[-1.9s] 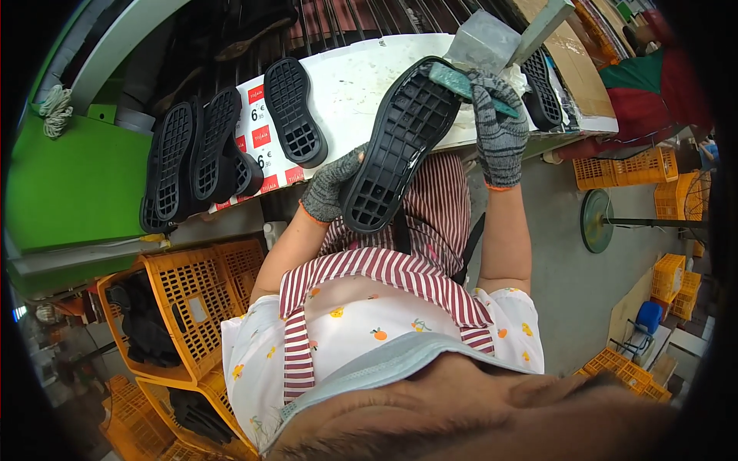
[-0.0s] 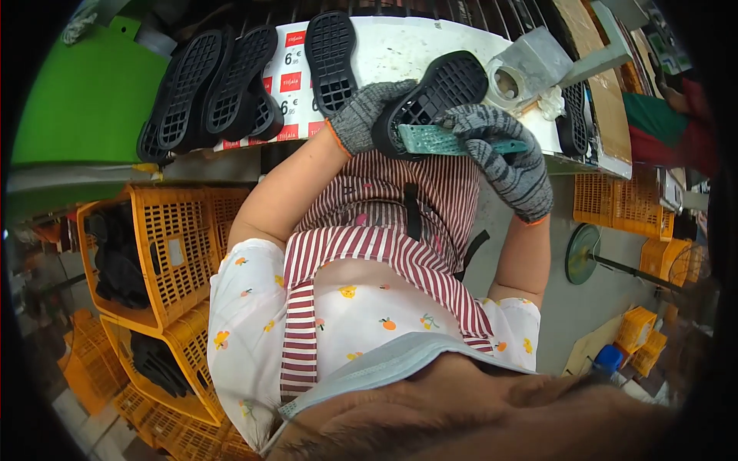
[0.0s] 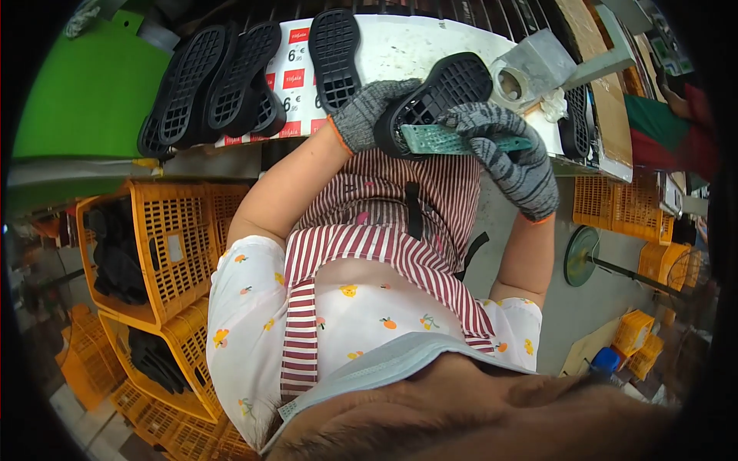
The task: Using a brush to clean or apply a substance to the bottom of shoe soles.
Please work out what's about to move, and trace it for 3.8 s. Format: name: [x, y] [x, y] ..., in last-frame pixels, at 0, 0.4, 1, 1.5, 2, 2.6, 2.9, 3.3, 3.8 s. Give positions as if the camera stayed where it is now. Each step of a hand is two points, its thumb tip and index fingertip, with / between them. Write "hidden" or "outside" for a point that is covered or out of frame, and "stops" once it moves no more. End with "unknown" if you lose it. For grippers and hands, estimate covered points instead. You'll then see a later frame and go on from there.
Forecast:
black rubber shoe sole: [434, 101] [415, 127] [427, 134] [431, 115] [424, 106] [430, 129] [435, 132] [435, 122] [431, 111]
teal brush: [457, 141] [431, 134] [474, 114] [508, 86] [463, 139] [493, 109] [516, 104] [529, 113] [486, 119]
left hand: [409, 83]/[434, 92] [404, 107]/[431, 112] [386, 118]/[417, 124] [395, 102]/[425, 99] [382, 96]/[412, 98] [395, 124]/[418, 120] [394, 121]/[420, 116] [409, 124]/[429, 107] [413, 124]/[422, 97]
right hand: [471, 146]/[462, 122] [449, 121]/[429, 107] [488, 102]/[473, 93] [497, 100]/[492, 83] [483, 143]/[480, 123] [504, 113]/[507, 100] [523, 110]/[530, 102] [531, 117]/[541, 110] [490, 119]/[493, 111]

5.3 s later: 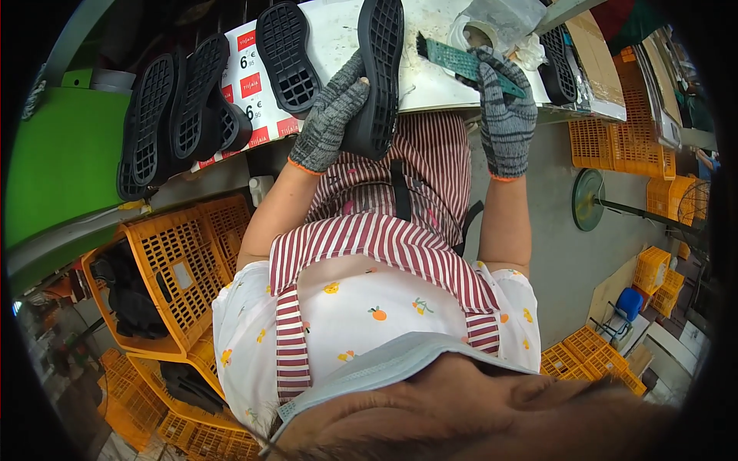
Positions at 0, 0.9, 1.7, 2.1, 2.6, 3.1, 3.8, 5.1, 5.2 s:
black rubber shoe sole: [378, 71] [382, 81] [383, 71] [372, 38] [358, 40] outside hidden hidden hidden
teal brush: [466, 66] [455, 39] [445, 44] [436, 106] [465, 92] [451, 69] [455, 71] [502, 66] [515, 61]
left hand: [365, 84]/[368, 59] [341, 94]/[367, 77] [344, 96]/[373, 75] [352, 48]/[362, 29] [387, 105]/[343, 48] [329, 8]/outside unknown
right hand: [487, 72]/[484, 54] [467, 55]/[460, 36] [450, 75]/[442, 52] [445, 130]/[439, 106] [482, 108]/[481, 91] [475, 88]/[470, 73] [484, 87]/[478, 74] [536, 83]/[521, 68] [538, 77]/[532, 62]

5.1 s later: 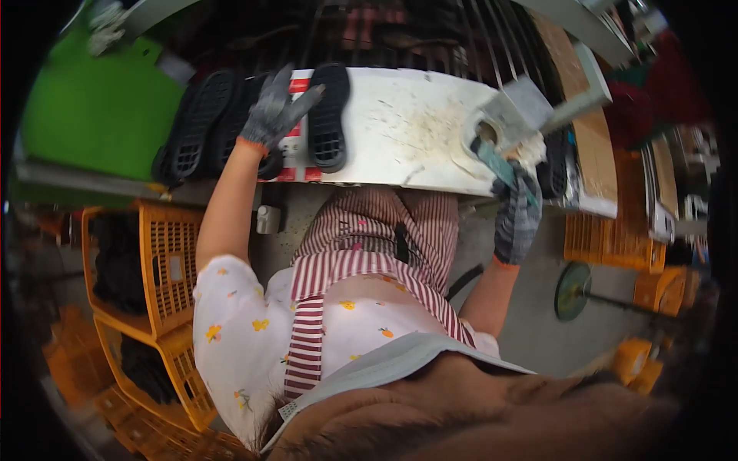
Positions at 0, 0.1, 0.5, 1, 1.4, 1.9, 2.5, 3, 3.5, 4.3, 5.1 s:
black rubber shoe sole: [327, 118] [327, 118] [329, 115] [334, 133] [337, 144] [330, 127] [347, 164] [355, 175] stops
teal brush: [497, 163] [510, 160] [502, 145] [495, 141] [500, 144] [505, 153] [423, 178] [421, 177] [456, 163] [373, 192] [409, 174]
left hand: [311, 101]/[315, 78] [316, 138]/[314, 115] [316, 124]/[312, 125] [308, 130]/[349, 122] [310, 133]/[368, 128] [390, 163]/[384, 100] [384, 150]/[388, 109] [407, 174]/[400, 123] [418, 183]/[425, 154] [404, 194]/[411, 167] [408, 203]/[418, 178]
right hand: [522, 180]/[513, 166] [525, 175]/[524, 162] [500, 143]/[505, 141] [500, 137]/[506, 140] [505, 136]/[506, 143] [519, 148]/[513, 152] [440, 192]/[443, 179] [429, 191]/[432, 180] [464, 173]/[469, 164] [376, 212]/[382, 199] [416, 189]/[419, 178]

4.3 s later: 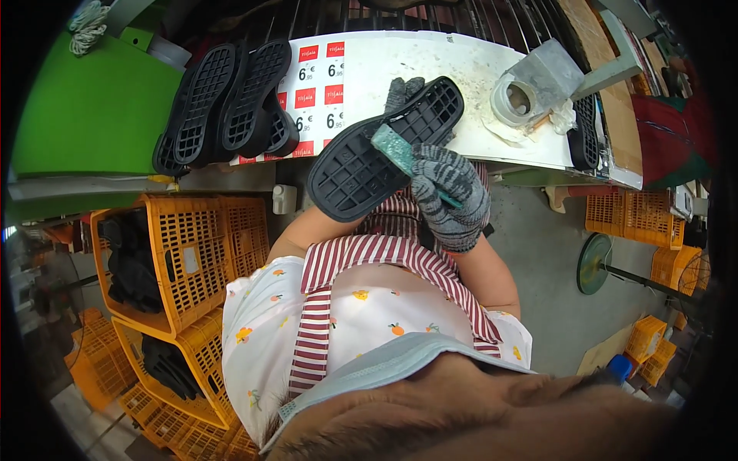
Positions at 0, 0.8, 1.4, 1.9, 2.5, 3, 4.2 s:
black rubber shoe sole: [386, 148] [382, 148] [396, 147] [406, 143] [417, 149] [426, 156] [394, 99]
teal brush: [407, 159] [444, 138] [381, 177] [371, 175] [409, 149] [428, 137] [528, 109]
left hand: [437, 162]/[442, 132] [441, 173]/[450, 144] [434, 184]/[442, 155] [436, 180]/[446, 150] [459, 184]/[473, 153] [456, 223]/[479, 179] [399, 132]/[406, 109]
right hand: [411, 182]/[418, 167] [453, 155]/[456, 143] [388, 200]/[391, 182] [388, 204]/[384, 185] [441, 162]/[430, 147] [463, 134]/[440, 120] [539, 102]/[537, 102]

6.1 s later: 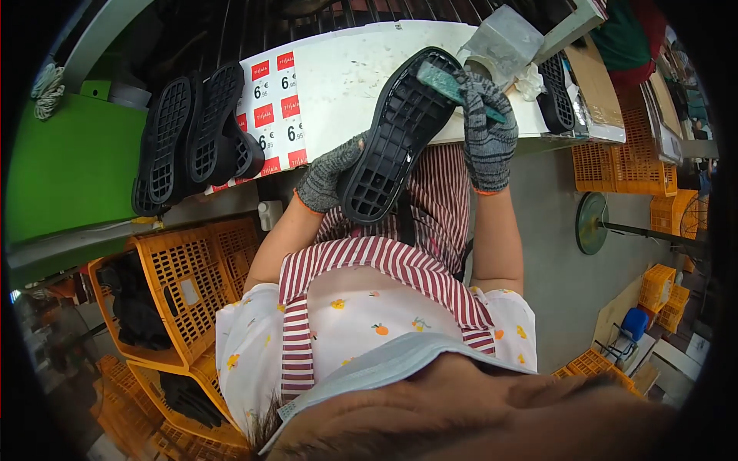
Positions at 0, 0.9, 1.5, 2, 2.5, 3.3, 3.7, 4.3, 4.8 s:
black rubber shoe sole: [400, 134] [382, 105] [376, 103] [378, 141] [378, 149] [371, 116] [382, 124] [393, 136] [395, 128]
teal brush: [453, 89] [404, 141] [402, 144] [385, 146] [416, 132] [405, 125] [408, 119] [477, 88] [478, 100]
left hand: [358, 140]/[386, 133] [347, 106]/[374, 102] [340, 91]/[372, 87] [372, 154]/[394, 131] [336, 131]/[361, 128] [331, 116]/[363, 111] [340, 122]/[380, 120] [350, 140]/[380, 126] [364, 144]/[386, 121]
right hand: [471, 96]/[470, 82] [424, 145]/[414, 135] [429, 144]/[411, 125] [396, 123]/[374, 109] [431, 109]/[412, 96] [429, 116]/[418, 103] [426, 113]/[417, 101] [483, 98]/[492, 92] [491, 99]/[491, 96]

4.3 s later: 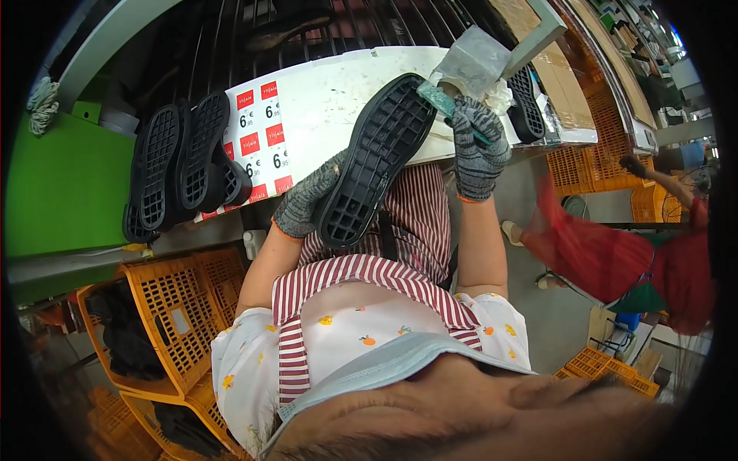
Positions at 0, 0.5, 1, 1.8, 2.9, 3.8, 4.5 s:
black rubber shoe sole: [374, 159] [375, 152] [373, 149] [350, 133] [346, 134] [345, 138] [337, 131]
teal brush: [449, 108] [450, 120] [421, 139] [395, 182] [358, 185] [415, 127] [356, 172]
left hand: [334, 165]/[360, 150] [348, 168]/[366, 146] [355, 167]/[362, 139] [342, 141]/[341, 118] [311, 145]/[334, 137] [305, 148]/[342, 135] [305, 147]/[325, 131]
right hand: [455, 118]/[463, 111] [462, 118]/[462, 114] [427, 134]/[424, 124] [402, 182]/[395, 170] [377, 172]/[368, 160] [445, 124]/[434, 109] [381, 183]/[365, 167]

